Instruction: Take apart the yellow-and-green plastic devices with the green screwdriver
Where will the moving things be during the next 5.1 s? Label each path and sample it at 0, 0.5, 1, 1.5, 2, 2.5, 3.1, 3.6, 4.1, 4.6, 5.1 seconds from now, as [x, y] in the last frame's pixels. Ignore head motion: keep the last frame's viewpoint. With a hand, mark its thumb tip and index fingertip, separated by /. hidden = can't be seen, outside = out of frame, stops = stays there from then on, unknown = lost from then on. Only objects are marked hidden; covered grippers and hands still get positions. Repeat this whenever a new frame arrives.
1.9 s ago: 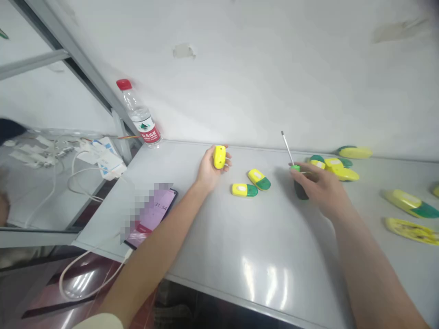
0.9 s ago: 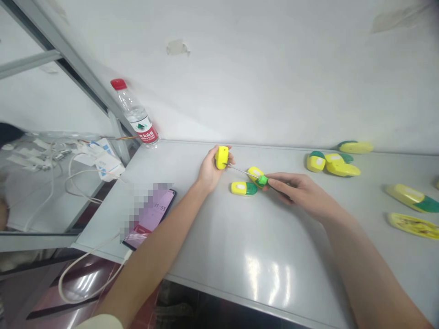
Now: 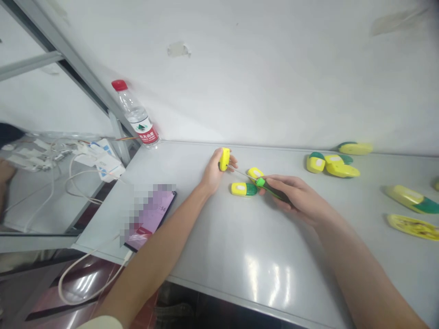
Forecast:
right hand: [263, 178]/[261, 192] [268, 178]/[277, 198] [268, 178]/[280, 195] [267, 181]/[271, 196] [268, 186]/[272, 194] [270, 186]/[267, 191] [270, 186]/[265, 189] [268, 189]/[264, 185] stops

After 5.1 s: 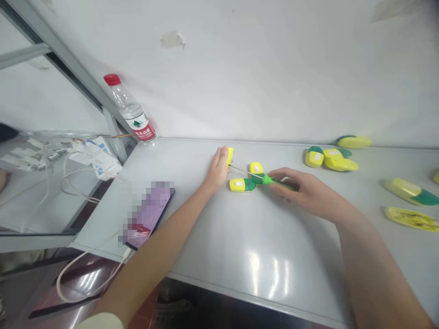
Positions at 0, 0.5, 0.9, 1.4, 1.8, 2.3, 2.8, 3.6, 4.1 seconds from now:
green-handled screwdriver: [267, 180] [271, 179] [277, 175] [275, 175] [274, 176] [278, 173] [273, 173] [276, 177] [273, 182]
right hand: [267, 184]/[263, 180] [269, 185]/[269, 179] [275, 179]/[274, 173] [273, 179]/[272, 174] [272, 180]/[271, 175] [276, 179]/[275, 172] [275, 178]/[271, 173] [279, 177]/[290, 199] [275, 180]/[284, 203]

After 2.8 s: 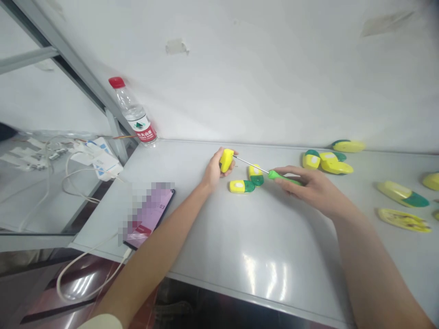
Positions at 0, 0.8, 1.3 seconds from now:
green-handled screwdriver: [272, 175] [275, 179] [272, 184]
left hand: [225, 146]/[237, 156] [233, 148]/[237, 162] [232, 155]/[237, 165]
right hand: [274, 179]/[270, 175] [278, 179]/[288, 201] [274, 181]/[283, 204]

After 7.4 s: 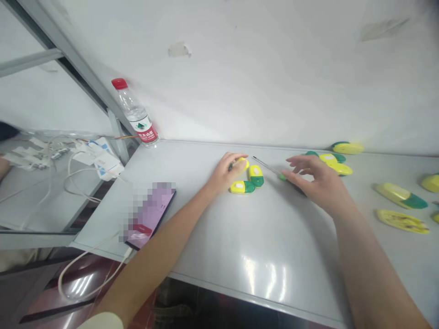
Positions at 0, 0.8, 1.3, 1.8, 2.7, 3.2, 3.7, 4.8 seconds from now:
yellow plastic device casing: [235, 167] [251, 178] [259, 172] [258, 171] [255, 170] [254, 177] [257, 171] [259, 184]
right hand: [280, 171]/[284, 163] [259, 184]/[253, 173] [264, 176]/[264, 169] [266, 176]/[268, 168] [268, 175]/[268, 178] [264, 178]/[262, 172] [264, 176]/[262, 170] [265, 178]/[261, 179]

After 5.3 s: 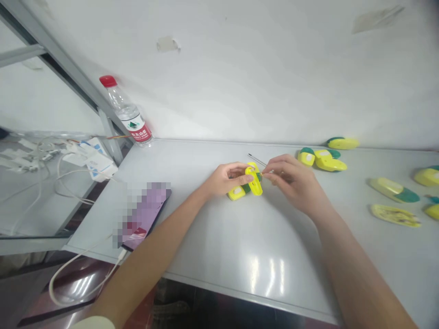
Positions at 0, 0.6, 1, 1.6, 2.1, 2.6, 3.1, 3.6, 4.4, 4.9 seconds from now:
green-handled screwdriver: [279, 172] [279, 172] [279, 172] [279, 172] [279, 172] [280, 168] [267, 175] [267, 175] [264, 177] [263, 178]
yellow plastic device casing: [254, 181] [248, 174] [253, 182] [250, 180] [226, 158] [222, 161] stops
left hand: [254, 177]/[255, 171] [249, 167]/[249, 163] [256, 180]/[257, 171] [253, 175]/[253, 169] [225, 146]/[230, 148] [221, 146]/[231, 147] [221, 151]/[232, 148] stops
right hand: [266, 173]/[263, 176] [264, 172]/[260, 169] [256, 178]/[253, 179] [264, 174]/[264, 175] [281, 166]/[284, 164] [278, 172]/[280, 169] [268, 176]/[264, 177] [268, 176]/[264, 177] [266, 176]/[265, 188] [266, 176]/[269, 194]

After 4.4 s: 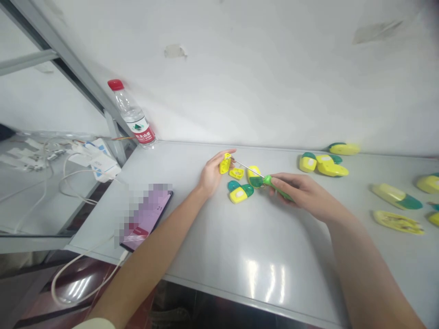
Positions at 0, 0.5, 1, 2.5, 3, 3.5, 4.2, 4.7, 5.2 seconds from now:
right hand: [269, 179]/[267, 191] [269, 179]/[271, 197] [270, 178]/[273, 196] [273, 176]/[269, 184] [273, 178]/[268, 178] [274, 177]/[269, 173] [272, 178]/[268, 177] [272, 178]/[269, 173] [272, 177]/[268, 178]

